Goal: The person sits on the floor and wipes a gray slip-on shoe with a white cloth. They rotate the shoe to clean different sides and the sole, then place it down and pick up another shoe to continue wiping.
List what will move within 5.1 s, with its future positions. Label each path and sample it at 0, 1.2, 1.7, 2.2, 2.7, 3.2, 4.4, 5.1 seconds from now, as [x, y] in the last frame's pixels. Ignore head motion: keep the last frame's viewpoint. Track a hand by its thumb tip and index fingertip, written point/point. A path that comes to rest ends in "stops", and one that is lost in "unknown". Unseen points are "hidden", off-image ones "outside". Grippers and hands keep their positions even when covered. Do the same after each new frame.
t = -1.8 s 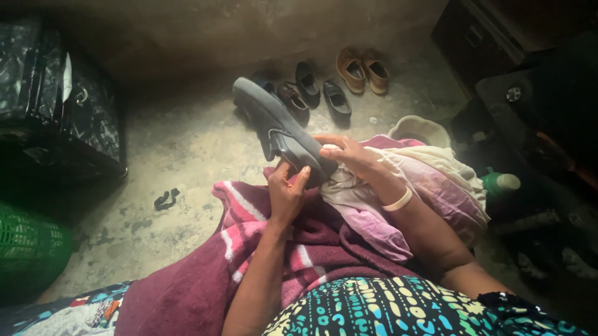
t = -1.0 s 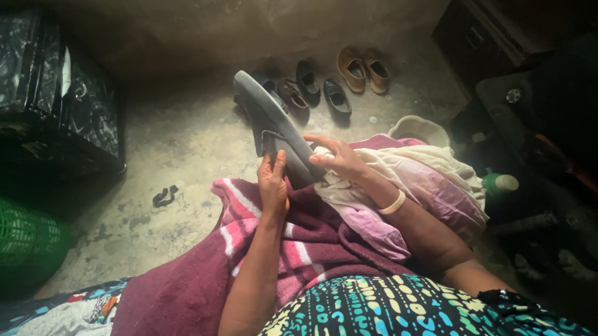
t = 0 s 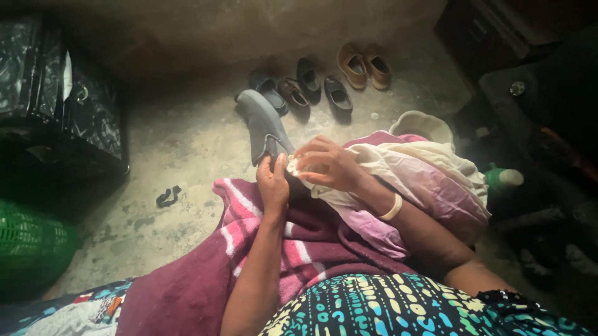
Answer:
gray slip-on shoe: [270, 135] [276, 148] [266, 143] [239, 150] [253, 148] [278, 139] [268, 136] [278, 152]
left hand: [285, 157]/[288, 163] [278, 155]/[273, 151] [276, 158]/[277, 157] [261, 156]/[257, 151] [250, 151]/[257, 151] [268, 166]/[283, 180] [273, 164]/[277, 155] [254, 155]/[270, 147]
right hand: [298, 177]/[299, 169] [306, 161]/[306, 138] [305, 182]/[300, 165] [307, 178]/[304, 162] [293, 205]/[292, 192] [304, 174]/[303, 164] [302, 175]/[300, 160] [301, 179]/[301, 177]

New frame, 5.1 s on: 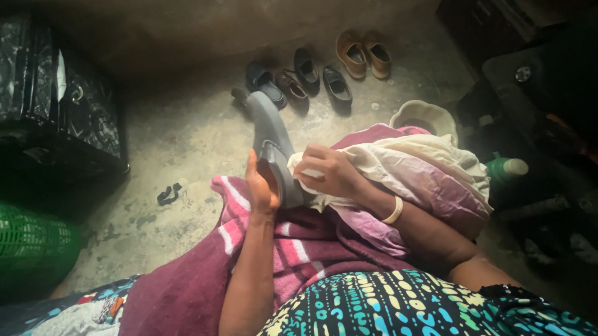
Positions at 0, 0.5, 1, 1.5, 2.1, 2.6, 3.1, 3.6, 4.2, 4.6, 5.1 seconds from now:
gray slip-on shoe: [274, 147] [282, 146] [265, 131] [284, 131] [290, 130] [296, 131] [297, 131] [289, 123] [286, 142] [290, 152] [288, 152]
left hand: [249, 152]/[266, 143] [256, 151]/[277, 142] [289, 161]/[277, 147] [303, 165]/[302, 162] [317, 171]/[304, 171] [328, 178]/[308, 170] [323, 175]/[319, 161] [268, 158]/[288, 140] [290, 167]/[281, 144] [314, 184]/[322, 175] [327, 185]/[324, 171]
right hand: [297, 175]/[298, 173] [302, 178]/[298, 155] [324, 161]/[314, 146] [302, 174]/[297, 159] [305, 170]/[298, 158] [315, 154]/[312, 140] [324, 140]/[324, 125] [321, 147]/[326, 130] [346, 118]/[358, 107] [343, 121]/[352, 103] [330, 129]/[329, 111]

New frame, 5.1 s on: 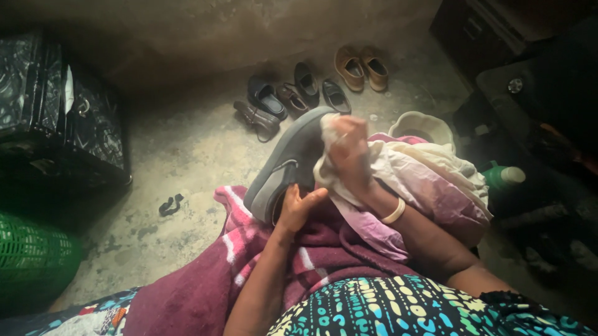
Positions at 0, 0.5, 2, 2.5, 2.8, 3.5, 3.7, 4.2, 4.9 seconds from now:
gray slip-on shoe: [291, 161] [289, 168] [294, 182] [294, 182] [289, 185] [295, 181] [295, 182] [290, 187] [289, 188]
left hand: [329, 193]/[326, 179] [337, 196]/[318, 221] [331, 200]/[316, 175] [328, 211]/[319, 180] [323, 197]/[309, 173] [332, 198]/[322, 193] [328, 205]/[329, 199] [324, 202]/[313, 174] [321, 202]/[332, 188]
right hand: [332, 138]/[331, 121] [335, 140]/[338, 119] [356, 142]/[342, 118] [352, 137]/[344, 124] [340, 142]/[324, 139] [350, 137]/[341, 120] [355, 122]/[348, 117] [330, 136]/[327, 130] [325, 143]/[319, 138]

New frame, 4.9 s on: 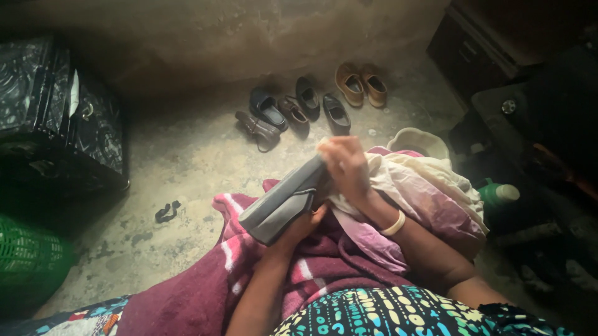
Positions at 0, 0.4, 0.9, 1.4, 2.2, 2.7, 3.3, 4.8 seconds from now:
gray slip-on shoe: [289, 196] [287, 196] [282, 196] [281, 188] [283, 187] [282, 188] [282, 187] [281, 183]
left hand: [320, 210]/[331, 197] [326, 203]/[320, 204] [310, 203]/[322, 201] [336, 204]/[318, 210] [324, 197]/[308, 217] [329, 193]/[316, 202] [319, 198]/[309, 215] [308, 188]/[307, 196]
right hand: [326, 153]/[321, 147] [321, 159]/[313, 150] [306, 181]/[299, 174] [314, 173]/[302, 170] [318, 164]/[319, 155] [303, 187]/[307, 173] [310, 171]/[316, 165] [300, 197]/[298, 183]

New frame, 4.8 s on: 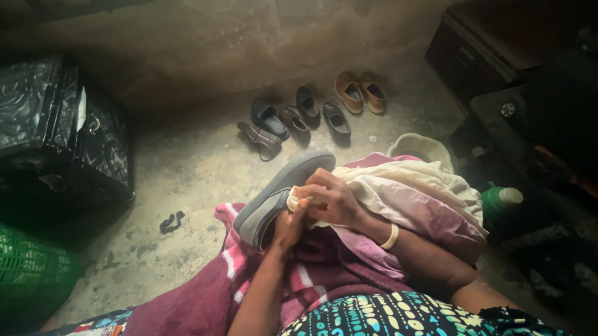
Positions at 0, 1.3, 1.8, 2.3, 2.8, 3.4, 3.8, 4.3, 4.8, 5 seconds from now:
gray slip-on shoe: [280, 192] [278, 192] [277, 193] [294, 179] [291, 175] [302, 166] [307, 167] [307, 167] [297, 172] [291, 178]
left hand: [307, 196]/[306, 205] [290, 201]/[304, 198] [284, 190]/[304, 181] [268, 173]/[318, 172] [268, 185]/[300, 182] [314, 181]/[326, 196] [270, 173]/[303, 178] [270, 178]/[306, 178] [301, 182]/[318, 186] [304, 183]/[317, 175]
right hand: [299, 205]/[297, 192] [303, 181]/[306, 167] [302, 192]/[296, 182] [309, 197]/[307, 184] [302, 201]/[292, 192] [329, 165]/[325, 154] [304, 193]/[296, 189] [306, 204]/[295, 194] [317, 188]/[308, 175] [314, 184]/[303, 173]

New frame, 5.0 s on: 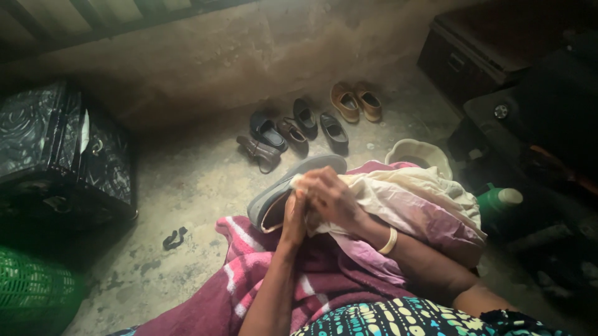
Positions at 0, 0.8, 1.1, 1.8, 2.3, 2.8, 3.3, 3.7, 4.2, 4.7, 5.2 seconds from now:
gray slip-on shoe: [288, 189] [290, 176] [288, 186] [301, 173] [292, 169] [301, 170] [311, 173] [286, 171] [290, 169] [297, 172] [289, 174]
left hand: [300, 192]/[313, 184] [305, 193]/[297, 181] [311, 215]/[305, 214] [314, 207]/[303, 204] [288, 201]/[297, 195] [313, 193]/[313, 183] [330, 207]/[328, 190] [283, 193]/[286, 193] [289, 190]/[300, 196] [295, 195]/[299, 188] [275, 191]/[297, 184]
right hand: [310, 193]/[298, 182] [323, 176]/[320, 157] [323, 175]/[322, 156] [338, 162]/[343, 147] [312, 194]/[300, 186] [321, 173]/[320, 158] [340, 163]/[338, 143] [310, 200]/[294, 197] [308, 196]/[298, 183] [318, 181]/[307, 180] [314, 187]/[300, 180]

